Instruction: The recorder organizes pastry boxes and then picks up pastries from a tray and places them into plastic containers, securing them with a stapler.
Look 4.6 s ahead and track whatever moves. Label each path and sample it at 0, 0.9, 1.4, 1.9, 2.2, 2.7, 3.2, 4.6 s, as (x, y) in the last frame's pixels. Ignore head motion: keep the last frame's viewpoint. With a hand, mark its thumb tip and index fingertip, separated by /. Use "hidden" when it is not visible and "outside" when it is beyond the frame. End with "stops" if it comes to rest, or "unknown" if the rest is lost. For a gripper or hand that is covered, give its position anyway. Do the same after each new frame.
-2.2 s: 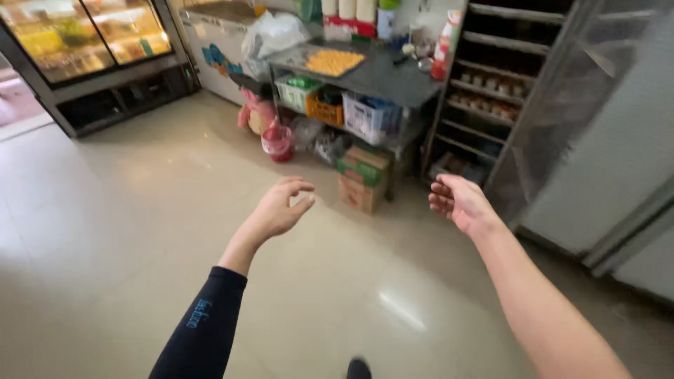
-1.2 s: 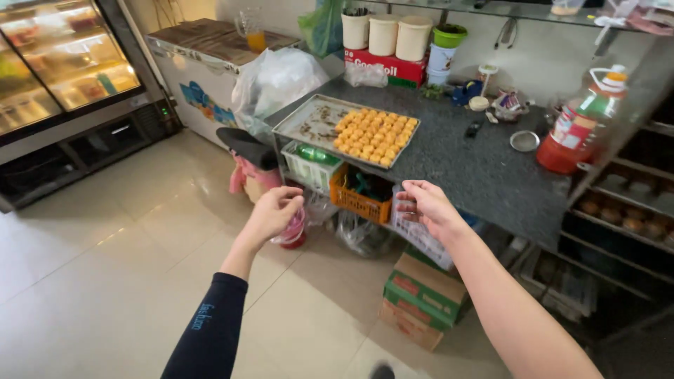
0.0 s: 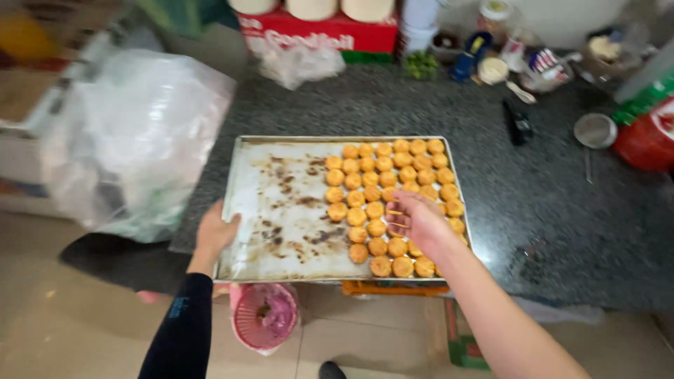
metal baking tray of pastries: (339, 207) (361, 210) (465, 233) (566, 278) (593, 291) (606, 275) (615, 266) (640, 375)
left hand: (240, 215)/(230, 203) (267, 211)/(273, 224) (445, 312)/(445, 317) outside outside outside outside outside
right hand: (401, 197)/(395, 196) (448, 216)/(442, 221) (590, 325)/(611, 326) outside outside outside outside outside

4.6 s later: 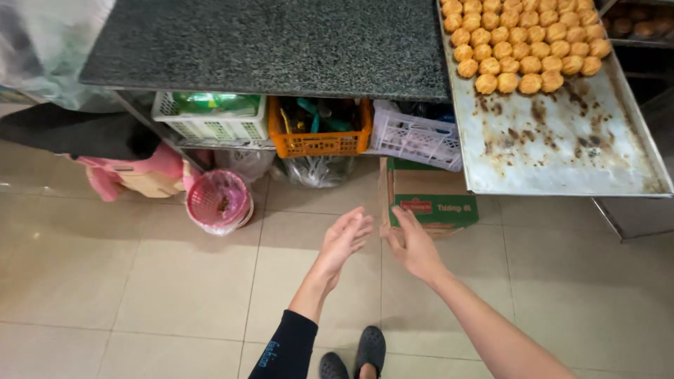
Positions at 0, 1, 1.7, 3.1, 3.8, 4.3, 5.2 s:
taped green cardboard box: (430, 198) (430, 198) (430, 198) (430, 198) (419, 199) (419, 196) (390, 212)
left hand: (355, 214)/(361, 206) (392, 213)/(394, 200) (361, 159)/(354, 145) (354, 173)/(345, 157) (383, 198)/(382, 187) (416, 151)/(415, 142) (353, 214)/(346, 216)
right hand: (385, 233)/(394, 207) (407, 199)/(412, 193) (382, 169)/(389, 159) (431, 194)/(447, 183) (434, 225)/(446, 233) (430, 225)/(437, 233) (421, 221)/(422, 216)

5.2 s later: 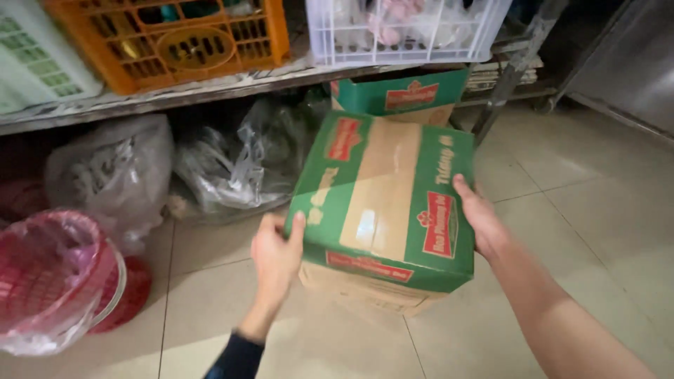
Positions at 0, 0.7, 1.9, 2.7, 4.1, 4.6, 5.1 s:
taped green cardboard box: (381, 205) (309, 239) (313, 215) stops
open green cardboard box: (400, 97) (400, 97) (419, 107) (444, 131) (513, 179) (547, 193) (553, 172)
pink pig-face scale: hidden hidden (410, 101) (410, 101) (454, 203) (496, 190) (500, 170)
left hand: (300, 216)/(287, 230) (369, 171)/(361, 149) (387, 155)/(380, 132) (389, 158)/(387, 151) (500, 286)/(466, 288) (509, 313)/(479, 313) (495, 287)/(471, 290)
right hand: (458, 176)/(451, 179) (367, 157)/(369, 154) (418, 156)/(413, 145) (452, 225)/(440, 203) (450, 265)/(435, 240) (491, 244)/(469, 213) (496, 228)/(484, 182)

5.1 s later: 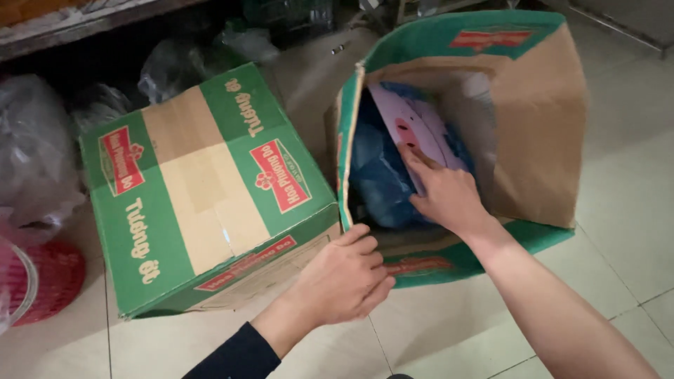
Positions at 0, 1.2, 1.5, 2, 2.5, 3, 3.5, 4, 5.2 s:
taped green cardboard box: (205, 189) (205, 189) (205, 189) (205, 189) (205, 189) (239, 206) (280, 219) (288, 169) (360, 75)
open green cardboard box: (458, 147) (376, 115) (346, 60) (328, 19) (290, 43) (290, 43) (290, 43) (290, 43) hidden
pink pig-face scale: (419, 128) (351, 133) (351, 133) hidden hidden hidden hidden hidden hidden
left hand: (392, 285)/(369, 286) (355, 185)/(333, 184) (307, 96)/(286, 64) (287, 96)/(265, 63) (261, 101)/(227, 68) (100, 303)/(94, 266) (84, 240)/(140, 205) (169, 214)/(191, 197) (277, 154)/(275, 122)
right hand: (416, 197)/(403, 143) (401, 151)/(381, 164) (343, 109)/(341, 114) (336, 46)/(323, 59) (285, 107)/(287, 93) (244, 81)/(250, 83) (361, 122)/(366, 118) (330, 277)/(386, 195) outside

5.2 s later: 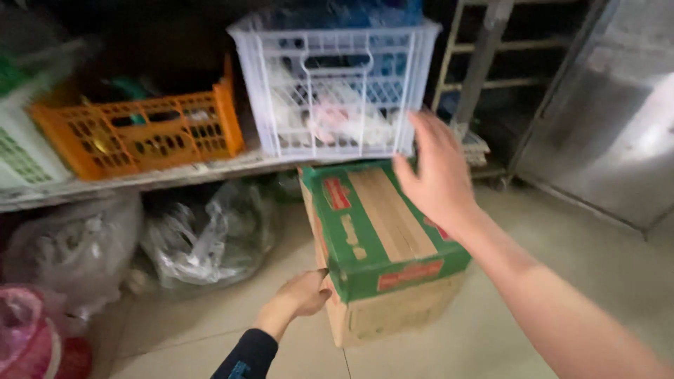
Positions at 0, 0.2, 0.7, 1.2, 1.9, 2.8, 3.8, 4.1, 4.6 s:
pale lavender plastic crate: (335, 89) (335, 89) (318, 20) (338, 113) (335, 72) (331, 28) (327, 71) (283, 67) (307, 85)
blue plastic bag of containers: (342, 16) (342, 16) (342, 16) (342, 16) (322, 82) (286, 89) (288, 32) (252, 12) (252, 12)
clear plastic clamshell container: hidden hidden hidden hidden hidden hidden (308, 51) (263, 14) (222, 2)
left hand: (327, 293)/(327, 270) (317, 240)/(316, 223) (221, 60)/(212, 32) (231, 93)/(252, 37) outside outside/(239, 5) outside outside outside
right hand: (398, 156)/(412, 113) (326, 67)/(325, 5) (293, 8)/outside (346, 175)/(342, 163) (360, 76)/(377, 12) (349, 5)/outside (356, 51)/(334, 13) (300, 44)/(297, 11) (285, 61)/(293, 53)

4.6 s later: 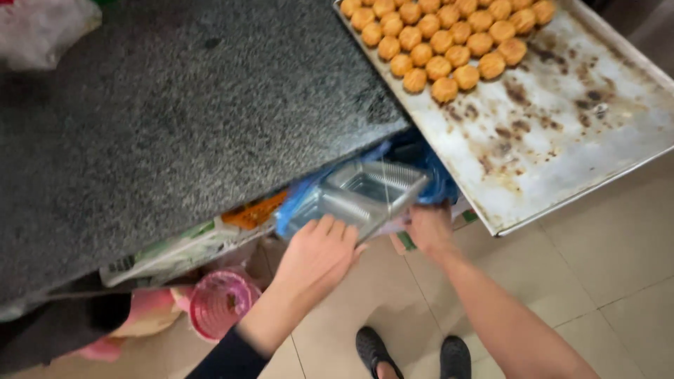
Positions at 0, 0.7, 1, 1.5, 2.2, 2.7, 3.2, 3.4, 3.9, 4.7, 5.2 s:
pale lavender plastic crate: (405, 205) (435, 189) (403, 188) (403, 188) (403, 188) (403, 188) (391, 192) (390, 185) (374, 182) stops
clear plastic clamshell container: (358, 200) (368, 212) (301, 232) (115, 180) (83, 201) (93, 213) stops
orange plastic crate of tools: (253, 213) (253, 213) (253, 213) (253, 213) (253, 213) (253, 213) (253, 213) (267, 211) (270, 236) (270, 229) (271, 228)
left hand: (351, 258)/(341, 248) (338, 278)/(356, 246) (241, 319)/(235, 294) (67, 237)/(42, 212) (116, 229)/(99, 208) (149, 320)/(138, 298) (260, 235)/(255, 216) (273, 216)/(261, 206) (278, 265)/(271, 258) (264, 239)/(262, 235) (276, 232)/(269, 235)
right hand: (403, 227)/(405, 212) (403, 215)/(417, 191) (383, 231)/(401, 208) (294, 164)/(286, 169) (241, 187)/(238, 157) (293, 259)/(285, 230) (326, 219)/(311, 204) (335, 210)/(323, 192) (306, 258)/(299, 239) (294, 253)/(289, 237) (291, 255)/(292, 245)

